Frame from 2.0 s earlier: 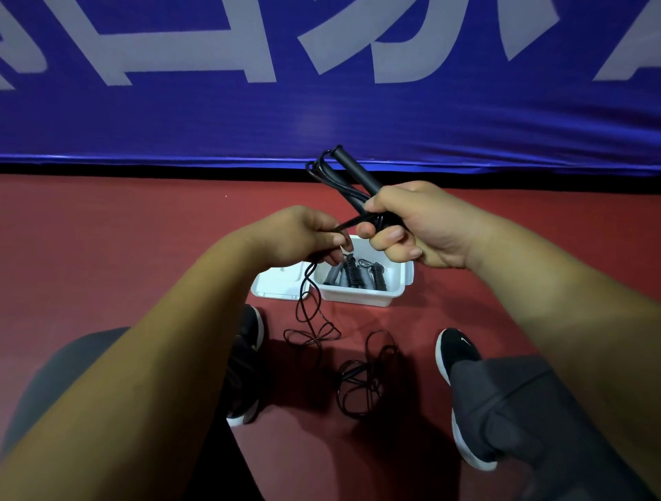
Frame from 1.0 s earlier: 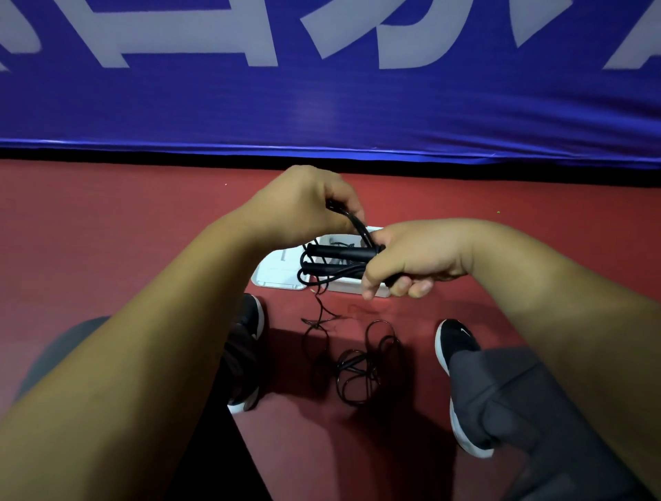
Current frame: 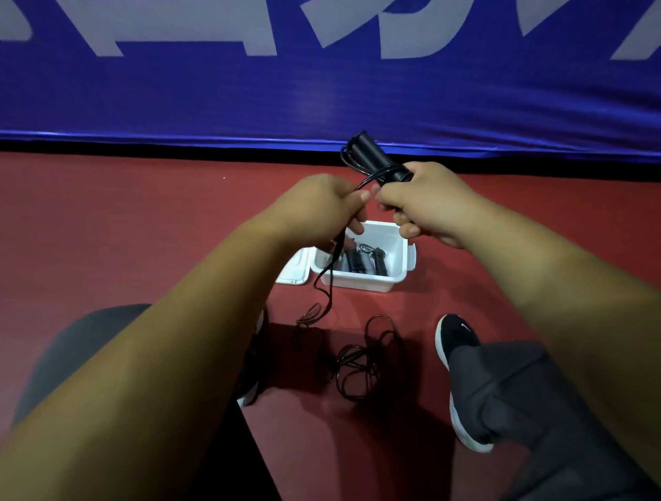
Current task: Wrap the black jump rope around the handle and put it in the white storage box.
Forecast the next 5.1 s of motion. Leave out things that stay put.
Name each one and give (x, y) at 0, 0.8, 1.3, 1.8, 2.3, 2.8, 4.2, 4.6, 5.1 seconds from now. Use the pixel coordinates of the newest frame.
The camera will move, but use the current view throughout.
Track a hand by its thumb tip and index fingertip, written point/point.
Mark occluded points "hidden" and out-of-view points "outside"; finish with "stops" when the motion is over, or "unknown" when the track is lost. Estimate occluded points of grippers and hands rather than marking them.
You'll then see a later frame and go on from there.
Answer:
black jump rope: (384, 171) (403, 153) (389, 156) (407, 142) (363, 193) (353, 261) (371, 199) (376, 234) (379, 235)
left hand: (364, 194)/(357, 221) (356, 174)/(358, 187) (334, 227)/(349, 213) (329, 229)/(345, 225) (326, 192)/(326, 199) (350, 205)/(354, 196) (346, 210)/(330, 208) (340, 215)/(326, 225) (335, 238)/(319, 251)
right hand: (384, 199)/(381, 194) (401, 136)/(400, 161) (391, 143)/(390, 164) (407, 136)/(408, 151) (365, 213)/(367, 222) (367, 283)/(366, 281) (378, 221)/(380, 219) (386, 251)/(390, 251) (394, 253)/(396, 254)

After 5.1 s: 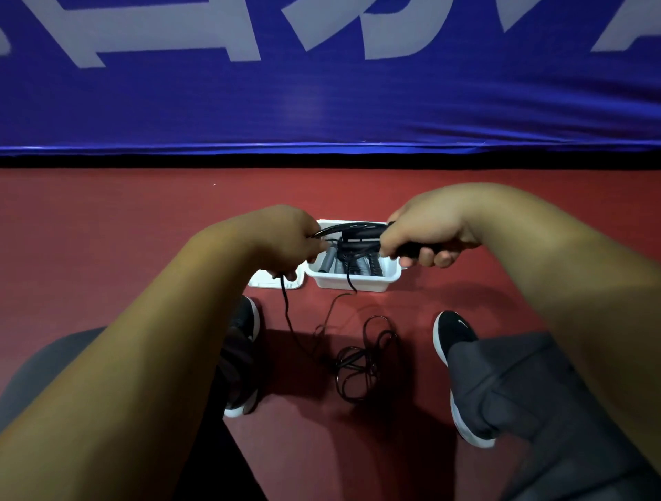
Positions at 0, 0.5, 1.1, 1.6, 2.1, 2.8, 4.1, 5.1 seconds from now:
black jump rope: (370, 237) (381, 198) (375, 161) (365, 179) (367, 178) (365, 181) (361, 221) (374, 178)
left hand: (325, 241)/(310, 256) (356, 207)/(350, 241) (338, 198)/(344, 222) (344, 217)/(348, 241) (330, 216)/(338, 232) (329, 216)/(332, 232) (331, 232)/(347, 217) (348, 210)/(356, 214)
right hand: (385, 253)/(387, 255) (382, 216)/(388, 219) (367, 192)/(374, 184) (371, 170)/(368, 193) (372, 174)/(370, 184) (362, 178)/(357, 192) (371, 237)/(374, 243) (369, 155)/(367, 178)

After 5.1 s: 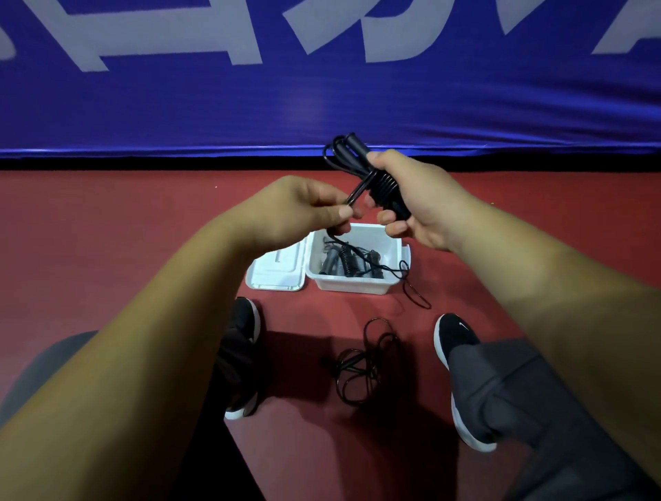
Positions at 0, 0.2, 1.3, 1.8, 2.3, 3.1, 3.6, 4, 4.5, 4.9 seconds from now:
black jump rope: (374, 181) (367, 190) (357, 195) (346, 269) (361, 211) (368, 187) (375, 190) (364, 216) (361, 219) (360, 225)
left hand: (347, 213)/(356, 217) (348, 232)/(335, 237) (343, 230)/(337, 233) (336, 229)/(338, 224) (333, 231)/(338, 229) (347, 210)/(344, 210) (348, 197)/(347, 222) (319, 167)/(338, 179) (322, 171)/(334, 183) (323, 177)/(333, 191)
right hand: (368, 159)/(367, 181) (356, 171)/(359, 184) (347, 182)/(348, 203) (345, 272)/(331, 285) (362, 220)/(362, 226) (365, 172)/(349, 197) (360, 160)/(361, 193) (344, 187)/(342, 216) (346, 187)/(331, 227) (337, 199)/(326, 226)

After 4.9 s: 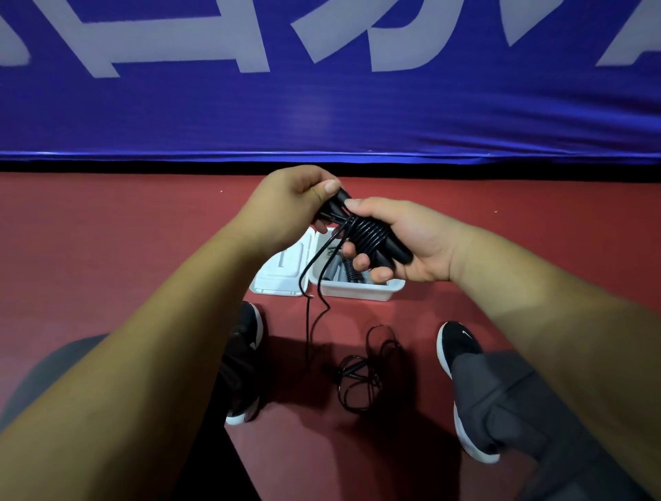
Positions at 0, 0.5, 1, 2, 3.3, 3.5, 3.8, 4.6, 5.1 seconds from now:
black jump rope: (366, 232) (380, 202) (399, 193) (371, 259) (380, 214) (385, 211) (393, 204) (370, 245) (375, 237)
left hand: (330, 185)/(339, 199) (343, 176)/(363, 218) (359, 203)/(372, 217) (326, 240)/(348, 240) (344, 220)/(343, 232) (349, 204)/(350, 217) (354, 216)/(356, 223) (332, 210)/(344, 213) (336, 201)/(348, 201)
right hand: (343, 207)/(331, 233) (362, 180)/(362, 202) (379, 163)/(381, 185) (348, 257)/(354, 277) (365, 174)/(366, 211) (377, 175)/(371, 211) (378, 174)/(371, 206) (348, 215)/(352, 251) (349, 216)/(345, 236)

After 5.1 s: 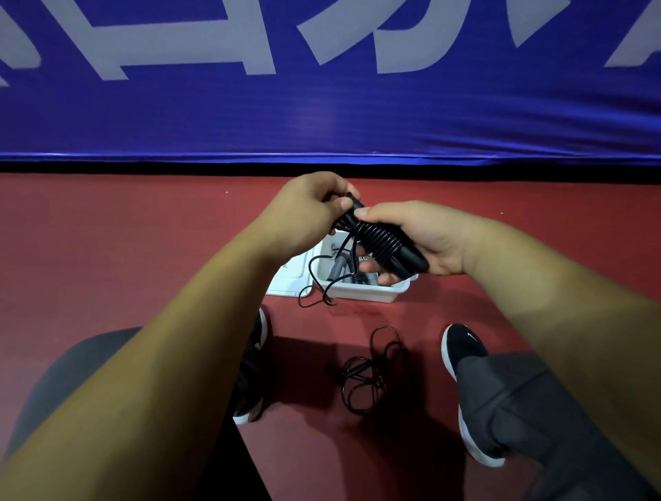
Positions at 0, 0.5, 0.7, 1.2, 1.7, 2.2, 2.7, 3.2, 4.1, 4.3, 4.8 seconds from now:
black jump rope: (380, 239) (381, 234) (375, 230) (374, 230) (384, 211) (397, 200) (384, 215) (373, 280) (385, 235) (379, 226) (401, 202)
left hand: (341, 203)/(354, 202) (333, 202)/(349, 197) (335, 196)/(350, 192) (332, 196)/(348, 193) (367, 188)/(374, 209) (381, 218)/(378, 234) (353, 232)/(350, 246) (329, 223)/(343, 232) (332, 229)/(347, 219) (331, 227)/(326, 237) (348, 201)/(362, 208)
right hand: (354, 218)/(350, 237) (353, 216)/(356, 234) (353, 212)/(357, 231) (350, 206)/(350, 229) (364, 182)/(364, 212) (379, 170)/(382, 199) (360, 190)/(361, 217) (347, 279)/(355, 294) (364, 216)/(362, 227) (362, 191)/(354, 214) (386, 168)/(369, 195)

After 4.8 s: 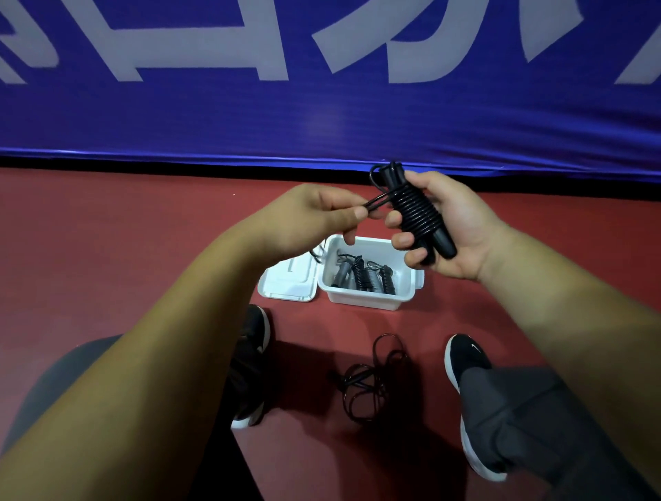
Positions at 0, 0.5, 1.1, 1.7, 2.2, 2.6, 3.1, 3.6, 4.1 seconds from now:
black jump rope: (415, 212) (394, 258) (391, 282) (390, 231) (402, 227) (397, 238) (394, 299) (385, 303) (388, 267)
left hand: (362, 210)/(375, 217) (339, 250)/(349, 256) (354, 237)/(375, 237) (346, 233)/(344, 243) (359, 211)/(369, 224) (357, 260)/(360, 259) (347, 263)/(369, 263) (348, 254)/(369, 253) (349, 264)/(348, 247)
right hand: (401, 178)/(382, 204) (366, 234)/(362, 271) (354, 269)/(366, 284) (371, 238)/(373, 231) (377, 218)/(372, 221) (369, 204)/(369, 234) (352, 278)/(352, 325) (343, 283)/(358, 304) (366, 261)/(369, 256)

